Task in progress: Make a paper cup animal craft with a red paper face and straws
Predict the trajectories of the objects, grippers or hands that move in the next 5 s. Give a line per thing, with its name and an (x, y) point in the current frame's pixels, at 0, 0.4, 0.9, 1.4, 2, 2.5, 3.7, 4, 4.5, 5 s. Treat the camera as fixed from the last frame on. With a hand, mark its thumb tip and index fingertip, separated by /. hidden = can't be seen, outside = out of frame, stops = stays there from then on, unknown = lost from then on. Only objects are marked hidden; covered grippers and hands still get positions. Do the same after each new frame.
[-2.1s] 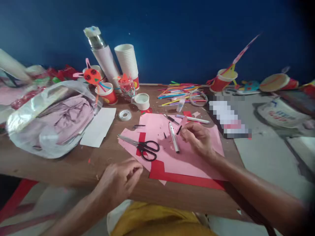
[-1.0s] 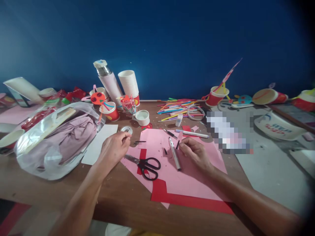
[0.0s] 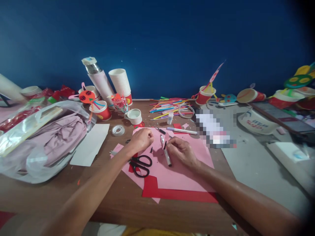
small black paper strip: (165, 145) (165, 142) (158, 151) (160, 148) (174, 142) (172, 150) stops
short cut-down white paper cup: (134, 116) (134, 116) (134, 116) (134, 116) (134, 116) (134, 116) (144, 109) (145, 107) (142, 107) (142, 107)
left hand: (151, 139)/(152, 142) (146, 138)/(147, 141) (153, 144)/(154, 146) (156, 142)/(157, 142) (143, 145)/(142, 136) (137, 124)/(136, 108) (145, 110)/(147, 97) (147, 112)/(148, 101) (139, 124)/(135, 126) (138, 119)/(138, 120)
right hand: (170, 145)/(168, 148) (168, 141)/(168, 145) (162, 149)/(162, 155) (164, 147)/(165, 154) (178, 142)/(177, 146) (176, 150)/(177, 156) (175, 148)/(176, 153) (176, 148)/(176, 154) stops

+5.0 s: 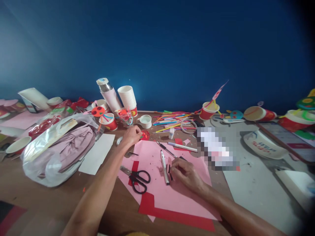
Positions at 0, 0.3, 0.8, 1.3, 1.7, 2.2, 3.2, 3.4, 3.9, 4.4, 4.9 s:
round red paper face: (144, 135) (150, 141) (147, 146) (147, 147) (146, 148) (158, 164) (166, 173) (167, 174) (167, 174) (167, 174) (163, 169)
small black paper strip: (169, 168) (169, 168) (163, 168) (163, 171) (162, 170) (167, 157) (168, 156) (167, 158) (167, 160) (167, 160) (169, 155)
left hand: (141, 133)/(141, 134) (145, 140)/(141, 141) (142, 146)/(138, 144) (142, 146)/(141, 143) (143, 146)/(141, 143) (156, 156)/(152, 157) (166, 166)/(160, 165) (167, 167)/(161, 166) (168, 166)/(162, 166) (168, 167)/(163, 165) (162, 163)/(159, 161)
right hand: (174, 168)/(175, 175) (175, 167)/(175, 173) (168, 166)/(168, 173) (168, 168)/(167, 173) (166, 168)/(166, 173) (171, 156)/(170, 162) (173, 156)/(171, 161) (172, 158)/(171, 163) (171, 160)/(170, 165) (170, 161)/(170, 166) (173, 156)/(172, 162)

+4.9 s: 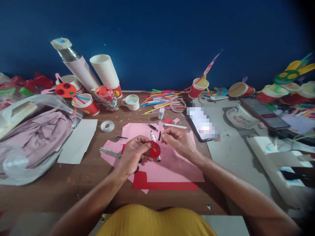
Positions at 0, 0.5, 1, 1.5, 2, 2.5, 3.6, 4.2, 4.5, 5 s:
round red paper face: (153, 149) (137, 136) (140, 138) stops
small black paper strip: (159, 136) (159, 137) (157, 140) (154, 148) (150, 147) (152, 147) (143, 137) hidden hidden hidden
white glue stick: (161, 113) (161, 113) (161, 113) (161, 113) (161, 113) (161, 113) (162, 111) (144, 131) (140, 132) (137, 133)
left hand: (152, 143)/(148, 143) (136, 132)/(133, 133) (136, 134)/(137, 127) (155, 147)/(152, 147) (151, 142)/(147, 145) (151, 142)/(149, 145) (142, 137)/(142, 141) (145, 139)/(148, 134) (135, 131)/(138, 125) (134, 133)/(138, 132)
right hand: (163, 136)/(163, 142) (162, 136)/(162, 142) (160, 140)/(160, 145) (158, 146)/(157, 151) (157, 144)/(156, 151) (157, 147)/(158, 151) (160, 115)/(161, 109) (143, 136)/(144, 129) (140, 139)/(143, 130) (147, 130)/(146, 147)

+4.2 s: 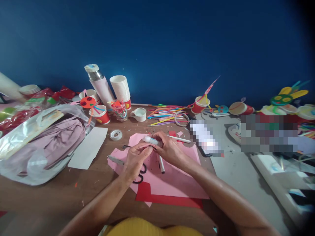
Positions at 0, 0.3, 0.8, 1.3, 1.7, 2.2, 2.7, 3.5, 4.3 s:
white glue stick: (152, 141) (148, 142) (146, 142) (145, 141) (145, 140) (144, 140) (143, 141) (141, 143) (144, 147)
left hand: (153, 148)/(155, 144) (145, 141)/(147, 135) (144, 142)/(147, 141) (143, 143)/(147, 140) (141, 141)/(144, 138) (141, 141)/(145, 138) unknown
right hand: (151, 145)/(152, 139) (148, 148)/(150, 140) (155, 140)/(153, 156) (154, 142)/(154, 154) (152, 145)/(153, 149) (152, 143)/(154, 151) (154, 140)/(154, 155) (152, 143)/(153, 153) (155, 140)/(156, 160)

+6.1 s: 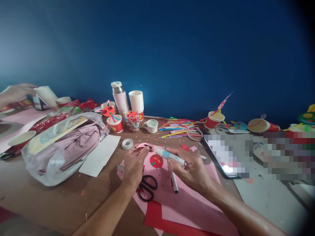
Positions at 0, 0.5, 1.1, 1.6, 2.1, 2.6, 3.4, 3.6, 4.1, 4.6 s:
small black paper strip: (149, 147) (152, 149) (154, 150) (155, 151) (152, 146) (146, 143) (151, 154) (149, 157) stops
white glue stick: (170, 156) (169, 158) (169, 157) (170, 157) (172, 154) (172, 144) (176, 144) (175, 145) (174, 147) (177, 145)
left hand: (150, 147)/(151, 146) (153, 149)/(154, 149) (156, 151)/(158, 148) (157, 151)/(159, 153) (153, 149)/(152, 150) (148, 145)/(147, 146) (147, 156)/(147, 161) (145, 156)/(146, 162) (146, 154)/(144, 162) (147, 160)/(150, 163)
right hand: (170, 160)/(163, 153) (172, 162)/(162, 154) (171, 160)/(162, 151) (172, 160)/(166, 152) (174, 157)/(168, 147) (176, 151)/(172, 139) (176, 151)/(175, 143) (177, 152)/(174, 143) stops

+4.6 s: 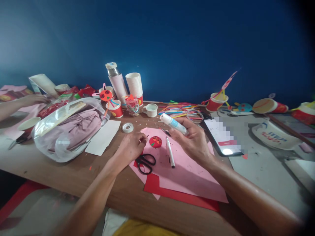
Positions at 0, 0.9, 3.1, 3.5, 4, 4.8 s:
white glue stick: (173, 123) (194, 112) (239, 102) (212, 110) (197, 118) (194, 119)
left hand: (145, 139)/(148, 142) (133, 145)/(136, 147) unknown
right hand: (171, 130)/(169, 124) (193, 117)/(187, 117) (209, 111)/(210, 113) (193, 117)/(198, 121) (183, 128)/(190, 129) (186, 129)/(191, 130)

